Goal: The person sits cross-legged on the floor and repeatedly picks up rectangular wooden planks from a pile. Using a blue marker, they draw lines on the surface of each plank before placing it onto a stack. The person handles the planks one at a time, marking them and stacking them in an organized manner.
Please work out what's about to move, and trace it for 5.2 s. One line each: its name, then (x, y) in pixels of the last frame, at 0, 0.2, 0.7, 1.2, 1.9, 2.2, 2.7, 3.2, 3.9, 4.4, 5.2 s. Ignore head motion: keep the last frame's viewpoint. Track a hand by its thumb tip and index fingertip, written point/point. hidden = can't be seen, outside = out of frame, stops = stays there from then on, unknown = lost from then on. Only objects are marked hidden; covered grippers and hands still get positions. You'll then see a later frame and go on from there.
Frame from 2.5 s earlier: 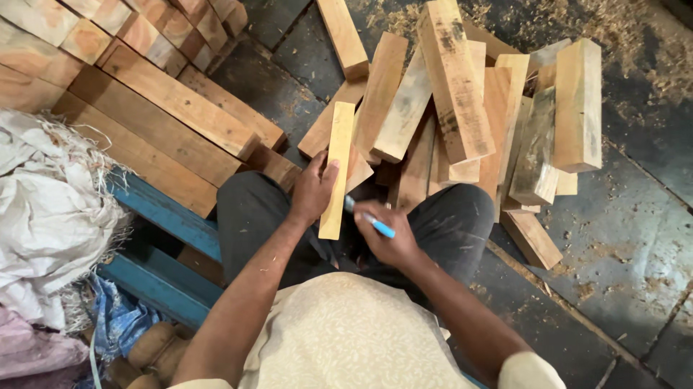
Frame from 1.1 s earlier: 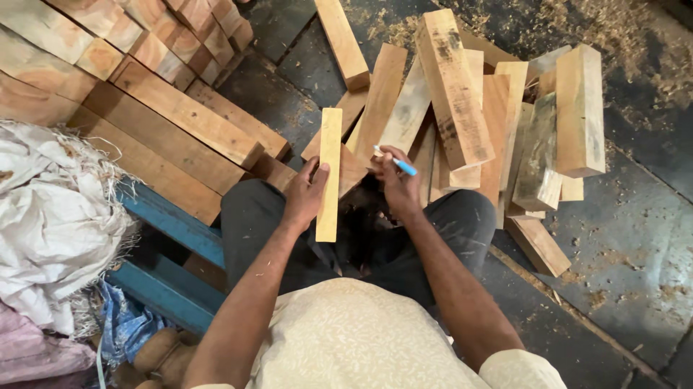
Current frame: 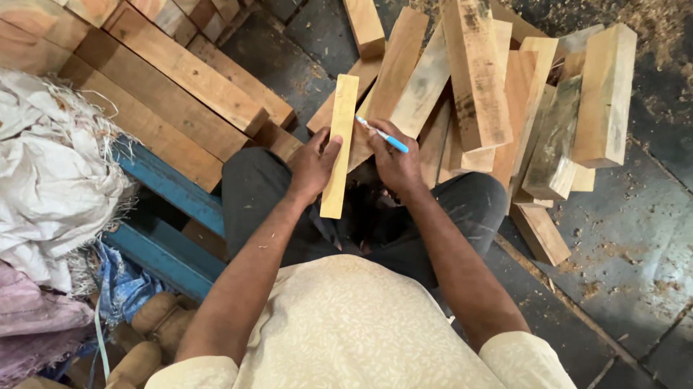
yellow wooden straightedge: (339, 146) (340, 146) (339, 146) (337, 148) (221, 156) (227, 167) (255, 143) (319, 144) (329, 144) stops
blue and white marker: (383, 135) (384, 135) (373, 193) (382, 131) (311, 146) (333, 128) (363, 153) (361, 153) (389, 131) (373, 129) (367, 146)
brown wooden block with dark-spotted end: (355, 149) (355, 149) (355, 149) (355, 149) (357, 150) (376, 162) (342, 141) (346, 143) stops
left hand: (339, 138)/(339, 135) (340, 137)/(341, 134) (337, 137)/(339, 134) (337, 139)/(338, 134) (204, 152)/(215, 142) (213, 160)/(229, 155) (241, 136)/(256, 128) (314, 135)/(318, 132) (328, 134)/(331, 128) stops
right hand: (373, 134)/(371, 123) (373, 131)/(370, 123) (359, 194)/(357, 186) (372, 131)/(369, 143) (316, 170)/(317, 159) (329, 162)/(333, 146) (329, 168)/(365, 137) (325, 167)/(358, 142) (377, 126)/(373, 116) (360, 126)/(361, 116) (354, 147)/(354, 134)

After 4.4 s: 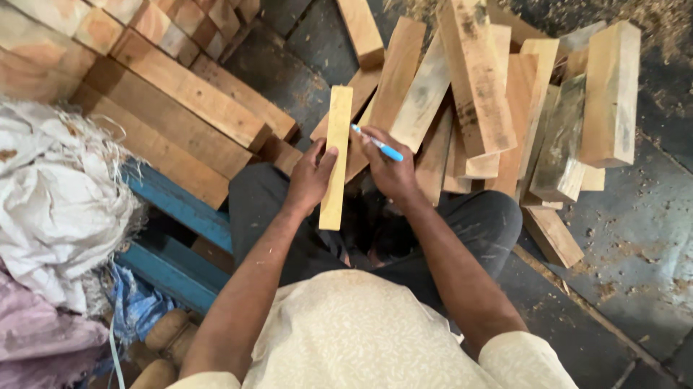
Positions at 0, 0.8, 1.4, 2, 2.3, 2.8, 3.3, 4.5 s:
yellow wooden straightedge: (336, 158) (335, 157) (337, 157) (280, 160) (289, 162) (334, 157) (338, 159) (340, 156)
blue and white marker: (378, 143) (372, 161) (375, 115) (330, 137) (366, 144) (417, 148) (396, 148) (382, 149)
brown wooden block with dark-spotted end: (353, 158) (353, 158) (353, 158) (327, 158) (337, 149) (357, 156) stops
left hand: (334, 151)/(335, 144) (336, 148)/(334, 143) (336, 148)/(330, 139) (272, 152)/(281, 145) (279, 155)/(289, 149) (332, 147)/(330, 138) (338, 150)/(340, 139) (341, 147)/(336, 138)
right hand: (365, 141)/(365, 130) (359, 161)/(359, 148) (361, 124)/(363, 132) (343, 156)/(320, 131) (327, 174)/(365, 132) (402, 144)/(401, 136) (387, 145)/(384, 136) (370, 146)/(371, 136)

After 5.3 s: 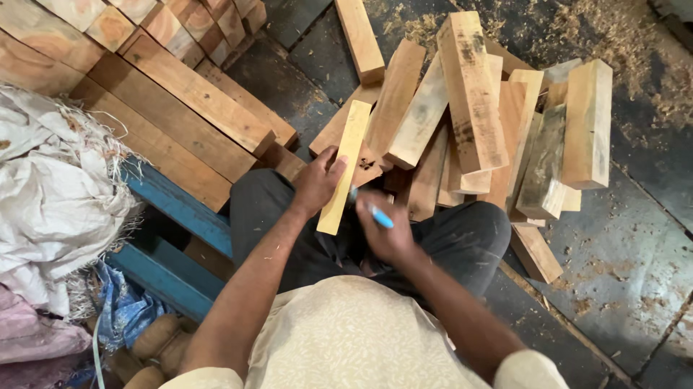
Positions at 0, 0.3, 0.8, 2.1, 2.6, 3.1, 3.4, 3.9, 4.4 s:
yellow wooden straightedge: (344, 168) (304, 167) (277, 179) (234, 184) (255, 189) (262, 198) (262, 193) (263, 172) (236, 181)
blue and white marker: (372, 210) (376, 178) (508, 131) (371, 129) (300, 141) (305, 99) (297, 100) (304, 39) (380, 123)
brown wooden block with dark-spotted end: (363, 166) (354, 173) (407, 152) (543, 147) stops
wooden block with grey-stained side: (248, 100) (248, 100) (248, 100) (248, 100) (242, 108) (247, 87) (239, 96) (261, 91) (334, 185)
left hand: (343, 160)/(342, 152) (297, 159)/(304, 160) (268, 167)/(278, 162) (223, 178)/(230, 174) (248, 183)/(244, 181) (259, 201)/(251, 197) (259, 195)/(249, 192) (252, 163)/(250, 162) (227, 177)/(236, 174)
right hand: (360, 209)/(360, 206) (341, 209)/(373, 175) (468, 151)/(503, 119) (365, 134)/(360, 133) (292, 140)/(289, 144) (299, 121)/(299, 106) (293, 132)/(294, 118) (282, 87)/(290, 57) (348, 170)/(362, 141)

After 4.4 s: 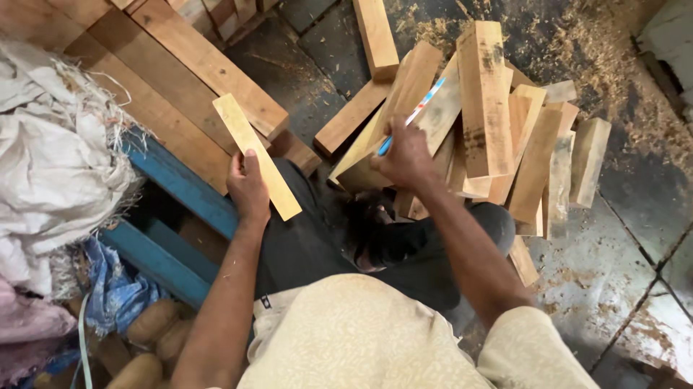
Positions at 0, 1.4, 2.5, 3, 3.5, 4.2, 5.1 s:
yellow wooden straightedge: (257, 157) (378, 164) (381, 160) (381, 160) (385, 163) (342, 164) (376, 165)
blue and white marker: (412, 116) (438, 155) (423, 158) (420, 178) (421, 218) (410, 154) (435, 157)
wooden block with grey-stained side: (366, 173) (406, 165) (406, 165) (406, 165) (406, 165) (381, 161) (391, 164)
left hand: (249, 151)/(256, 149) (383, 155)/(380, 154) (383, 152)/(379, 147) (384, 153)/(381, 152) (386, 155)/(382, 147) (337, 155)/(344, 156) (378, 156)/(377, 153)
right hand: (373, 159)/(391, 131) (433, 151)/(426, 145) (417, 158)/(415, 147) (411, 178)/(408, 185) (414, 214)/(410, 206) (367, 182)/(406, 144) (431, 154)/(423, 146)

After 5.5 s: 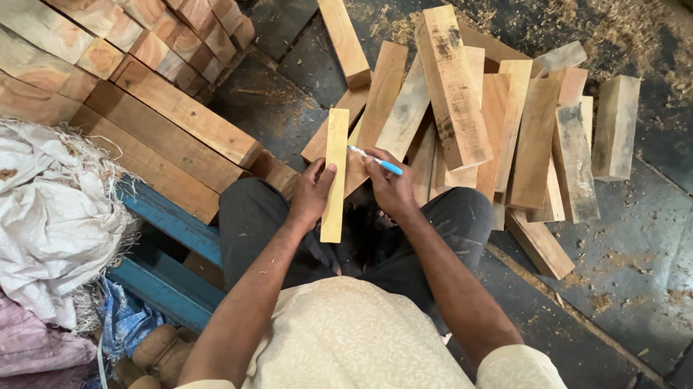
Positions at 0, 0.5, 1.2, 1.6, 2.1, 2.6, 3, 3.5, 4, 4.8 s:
yellow wooden straightedge: (335, 175) (335, 174) (335, 174) (314, 168) (224, 198) (232, 177) (284, 175) (321, 168) stops
blue and white marker: (377, 160) (375, 163) (373, 172) (353, 244) (317, 173) (359, 155) (375, 163) (368, 167) (381, 156) (361, 154)
wooden block with grey-stained side: (352, 173) (352, 173) (352, 173) (352, 173) (367, 179) (332, 188) (340, 165) stops
left hand: (333, 167)/(336, 165) (334, 166)/(337, 163) (335, 165)/(334, 162) (308, 160)/(316, 163) (206, 189)/(222, 180) (216, 172)/(233, 164) (274, 167)/(286, 163) (319, 159)/(322, 156) stops
right hand: (369, 160)/(366, 153) (367, 161)/(364, 153) (364, 174)/(363, 166) (354, 257)/(345, 247) (339, 190)/(329, 174) (329, 193)/(350, 160) (319, 184)/(353, 162) (323, 191)/(350, 169) (373, 152)/(370, 145) (352, 154)/(351, 144)

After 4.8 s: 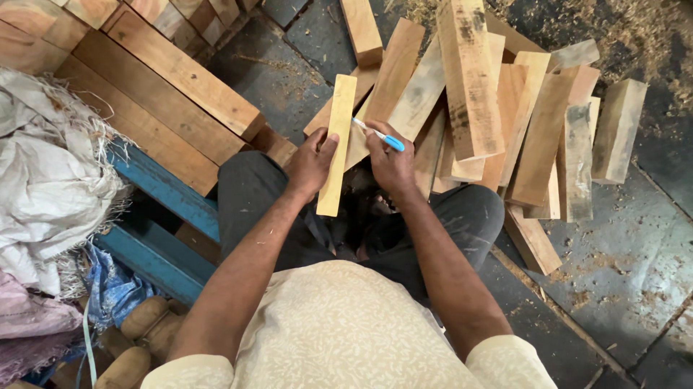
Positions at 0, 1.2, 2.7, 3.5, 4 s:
blue and white marker: (379, 135) (384, 99) (410, 150) (394, 141) (392, 140)
right hand: (371, 134)/(369, 123) (373, 100)/(370, 106) (396, 143)/(396, 134) (383, 136)/(380, 128) (379, 138)/(378, 129)

